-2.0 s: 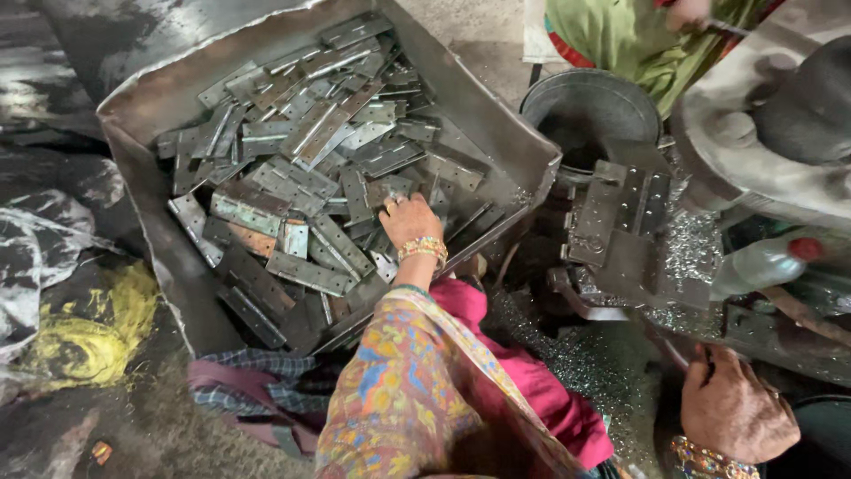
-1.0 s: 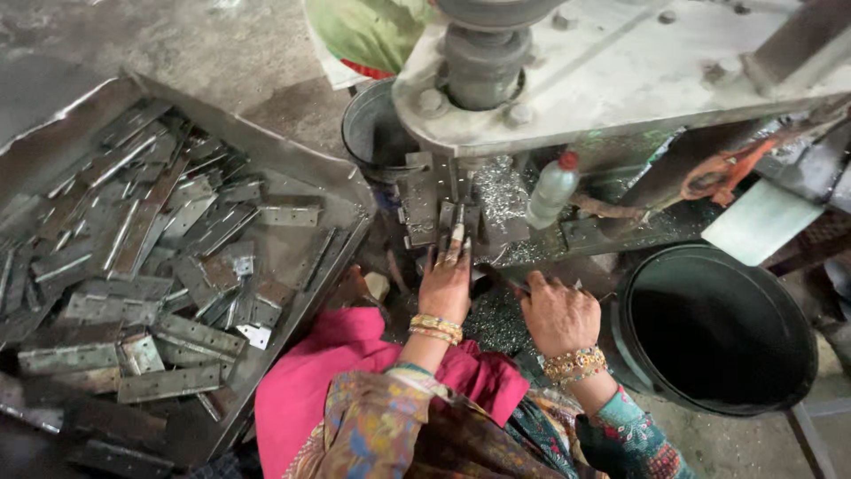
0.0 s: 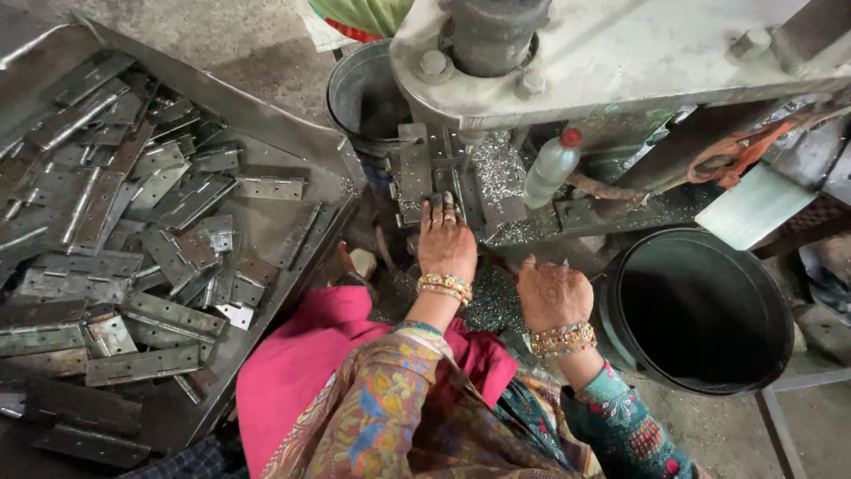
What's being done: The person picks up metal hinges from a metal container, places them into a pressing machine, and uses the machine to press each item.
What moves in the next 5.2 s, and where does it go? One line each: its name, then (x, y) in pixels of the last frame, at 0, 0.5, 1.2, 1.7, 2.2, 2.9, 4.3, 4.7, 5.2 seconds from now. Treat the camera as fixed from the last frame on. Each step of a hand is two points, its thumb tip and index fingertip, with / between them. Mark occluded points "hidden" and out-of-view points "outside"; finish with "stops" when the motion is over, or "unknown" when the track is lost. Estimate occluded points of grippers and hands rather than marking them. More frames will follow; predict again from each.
steel hinge: (449, 196) (445, 181) (444, 164) (443, 147) (461, 194) (458, 220) (453, 191) (446, 195) (447, 201)
bent metal press lever: (507, 267) (508, 271) (513, 300) (514, 295) (510, 270) (511, 270) (519, 287) (515, 292) (510, 281)
left hand: (463, 227)/(454, 205) (456, 214)/(446, 194) (455, 194)/(447, 175) (448, 167)/(442, 143) (460, 235)/(452, 203) (460, 257)/(461, 232) (456, 213)/(452, 190) (456, 212)/(451, 192) (452, 233)/(445, 214)
right hand: (530, 279)/(536, 273) (529, 286)/(531, 271) (533, 314)/(532, 287) (537, 309)/(535, 283) (530, 280)/(532, 273) (531, 279)/(532, 277) (542, 312)/(541, 294) (540, 312)/(538, 289) (534, 301)/(532, 280)

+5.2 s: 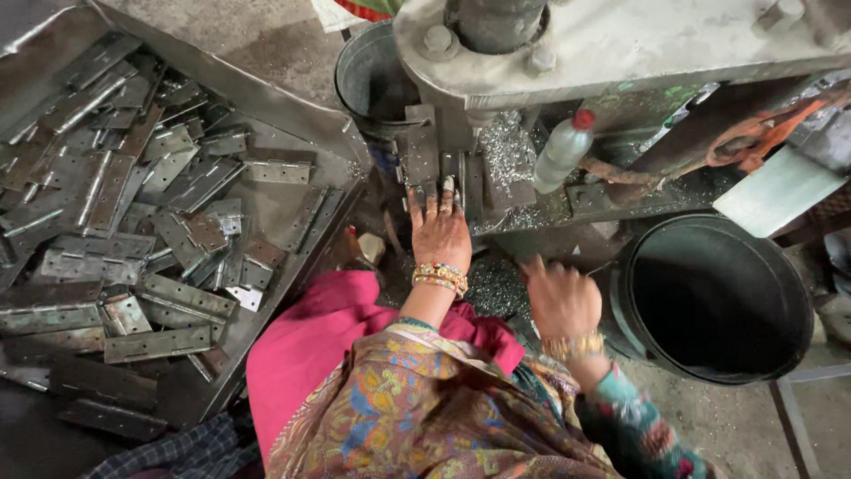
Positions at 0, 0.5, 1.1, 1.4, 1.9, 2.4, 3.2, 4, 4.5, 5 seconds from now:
steel hinge: (455, 184) (455, 160) (453, 145) (456, 146) (452, 147) (444, 144) (444, 130) (445, 135) (449, 134) (459, 146)
steel hinge: (314, 220) (314, 220) (314, 220) (314, 220) (314, 220) (314, 220) (314, 220) (314, 220) (314, 220) (313, 202)
left hand: (460, 217)/(453, 198) (467, 197)/(455, 179) (464, 181)/(458, 158) (459, 179)/(452, 169) (458, 166)/(448, 159) (455, 162)/(449, 159) (454, 154)/(444, 144) (451, 177)/(445, 165) (456, 172)/(449, 160) (341, 210)/(323, 192)
right hand: (542, 287)/(541, 266) (542, 270)/(544, 262) (541, 288)/(536, 261) (543, 288)/(540, 272) (537, 296)/(540, 283) (532, 293)/(533, 278) (546, 286)/(540, 265) (540, 297)/(533, 265) (536, 298)/(535, 273) (529, 266)/(548, 260)

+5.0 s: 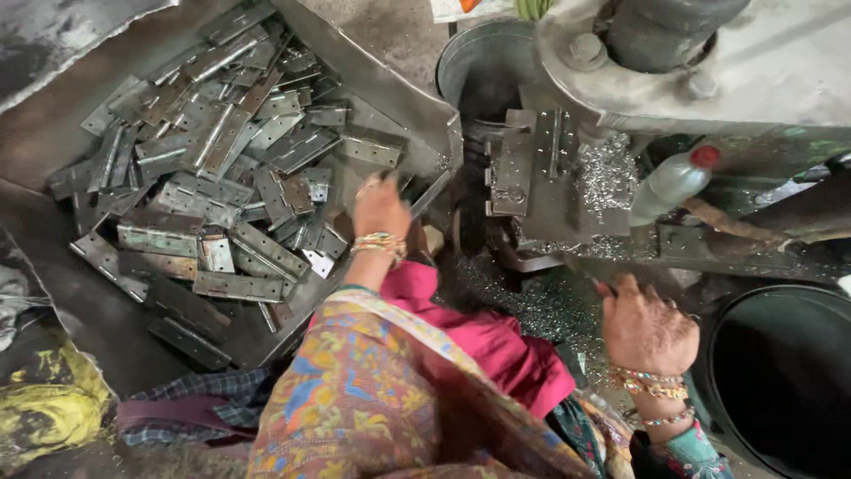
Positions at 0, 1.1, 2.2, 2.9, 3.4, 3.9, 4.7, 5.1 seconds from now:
steel hinge: (396, 190) (425, 181) (545, 197) (544, 187) (552, 169) (549, 159) (545, 152) (548, 141)
bent metal press lever: (589, 279) (592, 277) (590, 282) (582, 312) (590, 303) (588, 295) (583, 303) (582, 310)
left hand: (412, 201)/(398, 180) (404, 206)/(396, 181) (534, 220)/(531, 203) (536, 234)/(531, 217) (539, 211)/(534, 185) (541, 195)/(536, 177) (533, 181)/(526, 174) (536, 184)/(535, 155)
right hand: (604, 293)/(626, 290) (599, 295)/(625, 290) (611, 302)/(620, 286) (597, 330)/(609, 310) (608, 321)/(613, 304) (611, 321)/(615, 299) (603, 329)/(606, 304) (607, 331)/(611, 309)

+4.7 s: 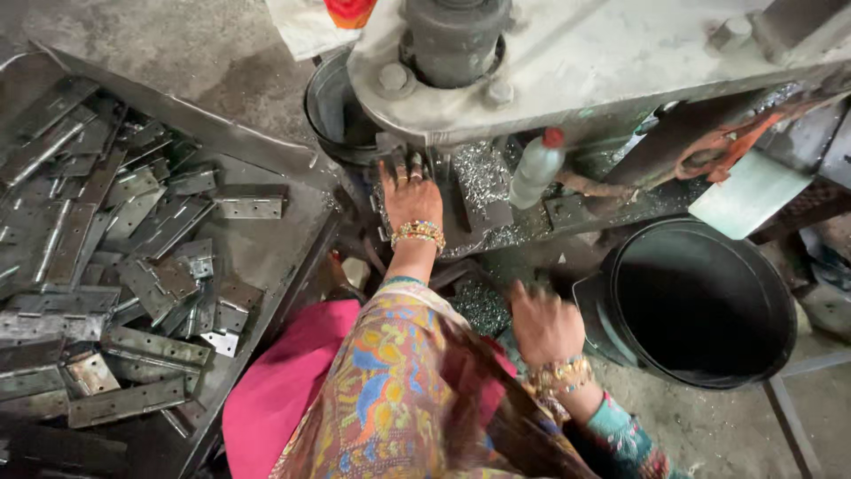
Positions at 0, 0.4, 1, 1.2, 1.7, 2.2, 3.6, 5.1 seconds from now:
steel hinge: (420, 160) (420, 148) (461, 200) (439, 191) (430, 201) (430, 204) (425, 172) (428, 156)
bent metal press lever: (501, 289) (502, 296) (499, 266) (503, 258) (490, 258) (504, 299) (503, 302) (489, 263)
left hand: (428, 185)/(422, 179) (432, 187)/(426, 160) (458, 215)/(463, 196) (451, 198)/(439, 186) (438, 215)/(435, 198) (442, 229)/(435, 204) (442, 203)/(433, 180) (286, 217)/(275, 209)
right hand: (523, 309)/(521, 285) (527, 310)/(527, 288) (522, 276)/(524, 269) (522, 274)/(523, 268) (517, 271)/(519, 269) (525, 310)/(527, 288) (532, 321)/(526, 299) (503, 260)/(519, 253)

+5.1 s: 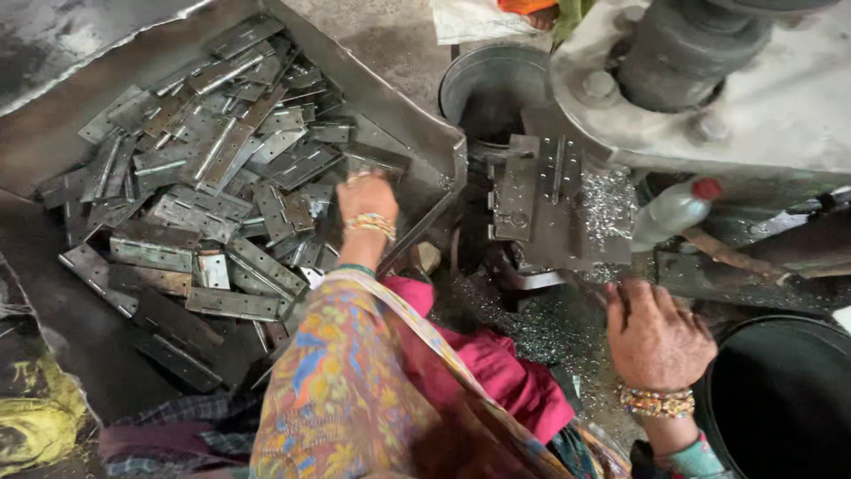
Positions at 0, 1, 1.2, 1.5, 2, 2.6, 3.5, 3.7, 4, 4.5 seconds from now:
steel hinge: (376, 162) (358, 214) (369, 212) (407, 221) (575, 230) (558, 222) (570, 219) (575, 216) (560, 206) (561, 198)
bent metal press lever: (594, 289) (594, 296) (593, 291) (594, 288) (601, 293) (591, 303) (577, 307) (585, 335) (573, 306) (580, 317)
left hand: (392, 189)/(384, 179) (362, 190)/(333, 175) (357, 193)/(338, 174) (397, 211)/(391, 199) (552, 263)/(554, 230) (548, 247)/(542, 224) (554, 262)/(546, 226) (548, 255)/(542, 228) (542, 234)/(538, 214) (543, 233)/(539, 212)
right hand: (612, 289)/(629, 288) (616, 285)/(632, 290) (610, 292)/(632, 301) (607, 294)/(629, 302) (609, 307)/(628, 304) (610, 313)/(617, 313) (585, 335)/(608, 342) (585, 348)/(607, 354) (586, 331)/(609, 338) (586, 340)/(608, 341)

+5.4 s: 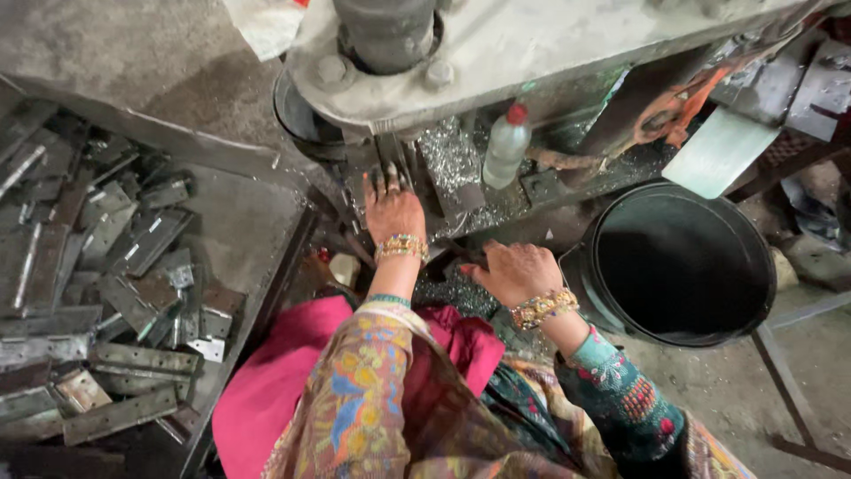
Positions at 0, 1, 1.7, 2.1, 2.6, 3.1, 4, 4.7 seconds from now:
steel hinge: (395, 160) (390, 147) (415, 168) (404, 200) (399, 189) (393, 160) (391, 149) (394, 152)
bent metal press lever: (467, 255) (468, 251) (484, 233) (466, 243) (479, 277) (477, 264) (468, 240) (488, 286)
left hand: (406, 190)/(398, 172) (407, 185)/(397, 157) (430, 180)/(422, 176) (416, 227)/(409, 214) (410, 215)/(405, 202) (410, 192)/(399, 177) (407, 183)/(400, 175) (406, 175)/(398, 155)
right hand: (474, 276)/(502, 271) (478, 258)/(498, 235) (484, 237)/(502, 225) (474, 247)/(494, 238) (487, 284)/(512, 289) (483, 274)/(510, 279) (477, 259)/(510, 266) (497, 300)/(517, 306)

